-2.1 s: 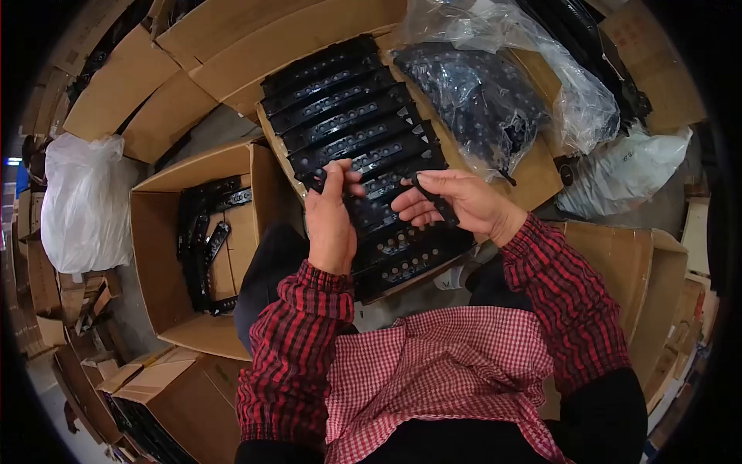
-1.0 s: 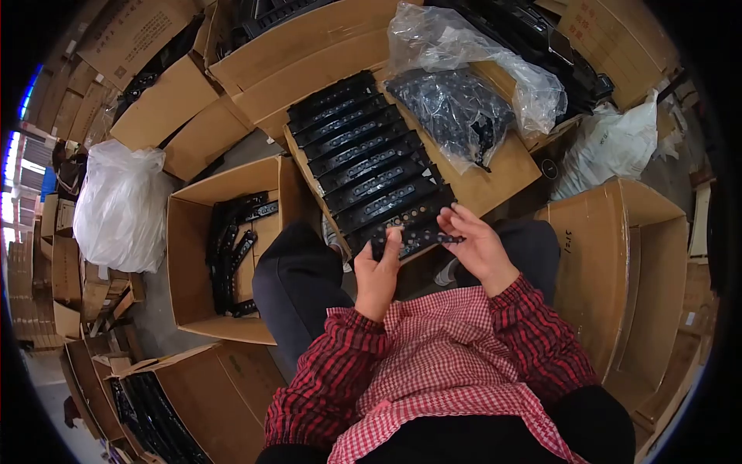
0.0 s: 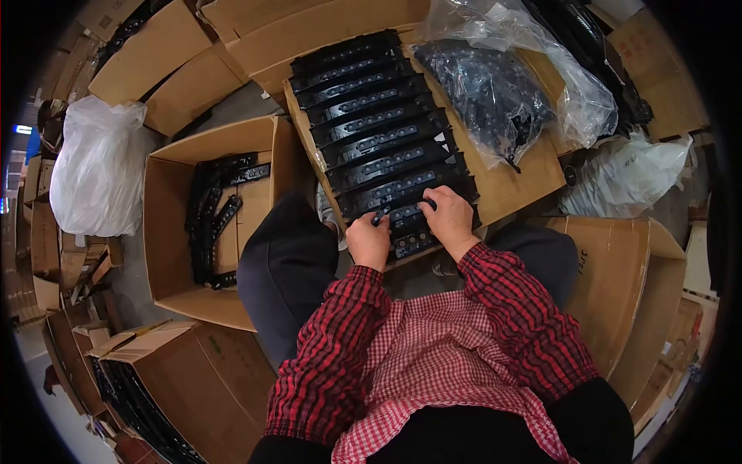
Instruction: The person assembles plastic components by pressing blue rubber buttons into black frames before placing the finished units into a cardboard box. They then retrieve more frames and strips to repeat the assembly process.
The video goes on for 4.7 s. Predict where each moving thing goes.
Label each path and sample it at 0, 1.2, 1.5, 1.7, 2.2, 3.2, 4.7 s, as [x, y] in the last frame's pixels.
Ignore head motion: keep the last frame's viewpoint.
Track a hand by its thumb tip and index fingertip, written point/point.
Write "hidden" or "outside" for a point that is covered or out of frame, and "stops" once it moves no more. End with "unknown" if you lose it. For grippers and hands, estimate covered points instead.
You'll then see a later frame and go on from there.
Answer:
blue rubber button strip: [377, 219] [359, 213] [398, 227] [422, 252] [438, 338] [461, 343] [438, 247]
blue rubber button strip: [374, 222] [359, 215] [398, 237] [410, 271] [381, 329] [430, 367] [389, 286]
left hand: [385, 218]/[376, 216] [375, 202]/[380, 206] [399, 211]/[416, 210] [429, 253]/[442, 267] [406, 320]/[429, 302] [454, 352]/[455, 334] [401, 269]/[402, 262]
right hand: [424, 204]/[428, 196] [442, 197]/[429, 173] [430, 219]/[418, 209] [438, 243]/[424, 233] [474, 326]/[456, 340] [463, 316]/[462, 308] [470, 239]/[469, 229]

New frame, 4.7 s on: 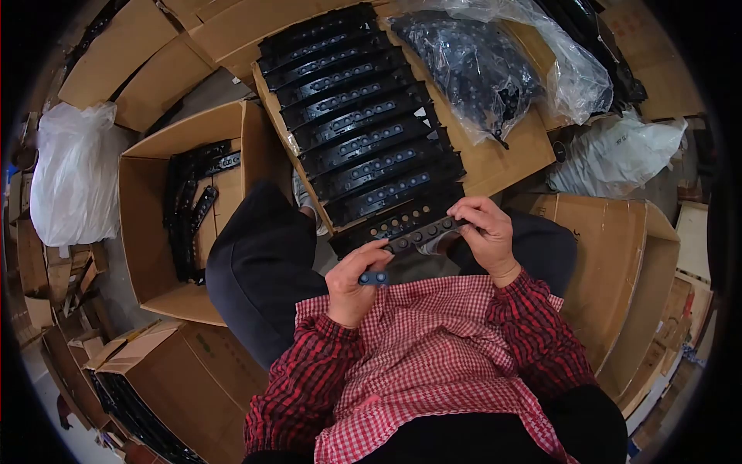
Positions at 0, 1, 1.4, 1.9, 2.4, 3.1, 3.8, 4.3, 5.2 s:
black plastic frame: [400, 222] [400, 222] [400, 222] [400, 222] [400, 222] [420, 216] [409, 231] [422, 234] [580, 319]
black plastic frame: [390, 191] [390, 191] [390, 191] [390, 191] [390, 191] [390, 191] [405, 202] [417, 207] [441, 198]
black plastic frame: [378, 166] [378, 166] [378, 166] [378, 166] [378, 166] [378, 166] [397, 175] [411, 189] [432, 176]
blue rubber button strip: [390, 191] [390, 191] [390, 191] [390, 191] [390, 191] [390, 191] [404, 202] hidden hidden
blue rubber button strip: [422, 234] [401, 224] [409, 221] [409, 221] [409, 221] [426, 222] [428, 240] [449, 242] hidden
blue rubber button strip: [371, 277] [370, 241] [366, 245] [516, 152] [503, 137] [500, 140] [500, 140] [500, 140] hidden
left hand: [383, 258]/[384, 251] [372, 231]/[367, 224] [370, 221]/[383, 212] [372, 220]/[359, 198] [386, 228]/[380, 203] [392, 218]/[375, 183] [372, 174]/[370, 165] [389, 194]/[385, 186] [411, 203]/[407, 197]
right hand: [457, 223]/[455, 212] [436, 213]/[433, 202] [418, 228]/[414, 215] [516, 146]/[511, 147] [502, 144]/[508, 152] [427, 225]/[447, 232] [416, 220]/[413, 214] [431, 228]/[431, 224] [572, 334]/[572, 335]

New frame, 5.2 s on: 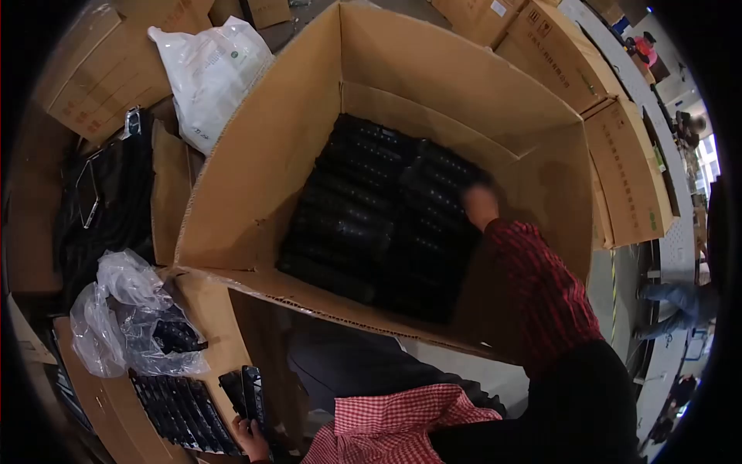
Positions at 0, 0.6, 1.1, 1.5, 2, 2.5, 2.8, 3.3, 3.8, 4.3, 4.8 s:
black plastic frame: [450, 180] [444, 200] [443, 205] stops
black plastic frame: [253, 398] [168, 397] [394, 239] [383, 229] [436, 234] stops
black plastic frame: [236, 400] [130, 377] [374, 214] [382, 236] [352, 217] [370, 229] [396, 258] [429, 265] [427, 257] hidden hidden
left hand: [253, 424]/[250, 423] [147, 409]/[143, 402] [378, 212]/[389, 208] [371, 213]/[376, 211] [347, 199]/[346, 195] [359, 221]/[362, 219] [379, 198]/[389, 181] [356, 196]/[356, 188] [177, 358]/[173, 345] [201, 437]/[188, 434] [191, 425]/[180, 422]
right hand: [465, 200]/[467, 201] [453, 234]/[452, 229] [422, 177]/[394, 183] [436, 231]/[422, 223] [454, 251]/[447, 238] [398, 240]/[386, 227] [415, 253]/[412, 248] [449, 265]/[449, 264] [444, 256]/[451, 259] [199, 267]/[192, 257] [204, 415]/[196, 415]

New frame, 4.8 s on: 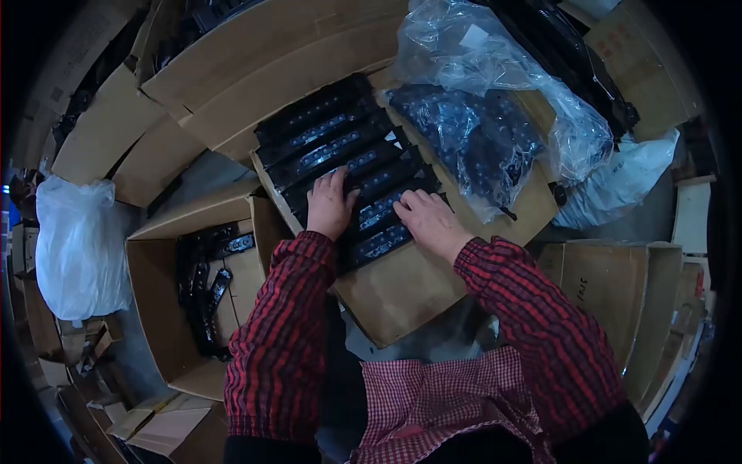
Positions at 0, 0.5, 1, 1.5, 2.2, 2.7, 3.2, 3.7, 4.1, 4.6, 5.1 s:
black plastic frame: [388, 239] [418, 269] [688, 305] [556, 350] [536, 355] [531, 353] [563, 356] stops
black plastic frame: [380, 211] [390, 213] [394, 227] [368, 230] [468, 283] [532, 313] [628, 316] [650, 366] [639, 366] [538, 365] [489, 357]
black plastic frame: [369, 189] [375, 197] [381, 205] [363, 202] [473, 259] [545, 302] [644, 289] [661, 342] [659, 338] [678, 291] [669, 288]
left hand: [355, 193]/[349, 172] [349, 194]/[352, 185] [381, 231]/[359, 186] [369, 226]/[345, 203] [467, 273]/[450, 255] [528, 323]/[510, 291] [620, 336]/[610, 302] [656, 364]/[655, 346] [652, 362]/[652, 341] [670, 302]/[665, 289] [659, 305]/[649, 281]
right hand: [410, 220]/[400, 207] [440, 260]/[437, 256] [678, 336]/[679, 330] [555, 370]/[554, 369] [537, 371]/[537, 371] [527, 367]/[524, 370] [569, 351]/[565, 352] [671, 359]/[671, 344] [650, 371]/[649, 360] [559, 387]/[557, 376] [503, 383]/[501, 382]

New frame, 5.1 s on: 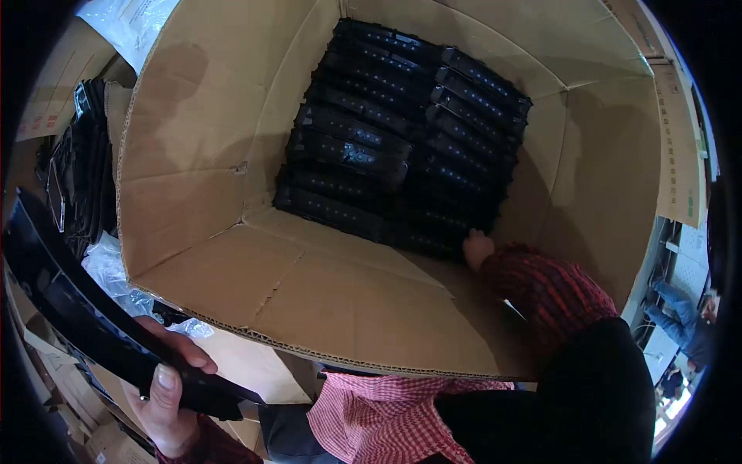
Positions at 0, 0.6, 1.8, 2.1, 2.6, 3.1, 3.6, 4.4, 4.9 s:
black plastic frame: [116, 331] [232, 208] [328, 213] [315, 220] hidden hidden hidden [312, 215] [312, 215]
black plastic frame: [196, 370] [196, 370] [196, 370] [196, 370] [196, 370] [204, 378] [215, 401] [398, 105] [352, 158]
black plastic frame: [187, 369] [187, 369] [187, 369] [187, 369] [187, 369] [187, 369] [204, 364] [246, 362] [248, 366]
black plastic frame: [177, 368] [177, 368] [177, 368] [177, 368] [177, 368] [177, 368] [197, 372] [238, 371] [241, 376]
black plastic frame: [168, 367] [168, 367] [168, 367] [168, 367] [168, 367] [168, 367] [193, 376] [230, 377] [234, 382]
left hand: [167, 367]/[157, 318] [258, 140]/[273, 136] [148, 361]/[143, 346] [224, 398]/[219, 390] [210, 399]/[196, 398] [191, 382]/[177, 380] [210, 383]/[195, 386] [250, 374]/[240, 382] [252, 375]/[249, 377]
right hand: [471, 249]/[470, 247] [255, 105]/[262, 160] [361, 214]/[358, 208] [357, 213]/[352, 204] [138, 323]/[135, 314] [199, 382]/[195, 381] [205, 403]/[203, 401] [421, 98]/[414, 85] [352, 161]/[352, 157]

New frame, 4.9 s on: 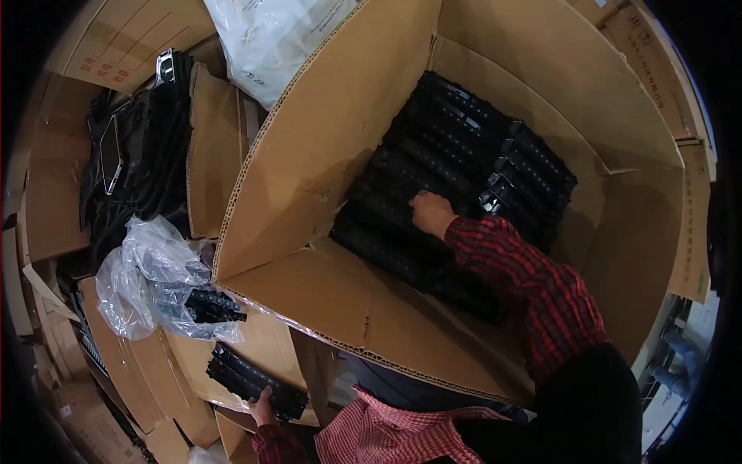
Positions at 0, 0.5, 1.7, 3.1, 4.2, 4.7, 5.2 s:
black plastic frame: [417, 209] [404, 211] hidden [390, 230] stops
black plastic frame: [264, 379] [262, 382] [402, 330] [420, 210] [407, 209] stops
black plastic frame: [255, 387] [253, 386] [324, 289] [209, 312] [450, 189] [427, 186] [424, 186]
left hand: [267, 389]/[262, 389] [265, 389]/[263, 385] [355, 401]/[319, 340] [218, 367]/[227, 354] [144, 296]/[141, 267] [251, 406]/[249, 400] [251, 408]/[250, 403]
right hand: [418, 212]/[418, 208] [411, 224]/[405, 211] [493, 163]/[424, 62] [441, 226]/[449, 208] [463, 187]/[461, 180] [445, 190]/[444, 177] [440, 188]/[440, 183]

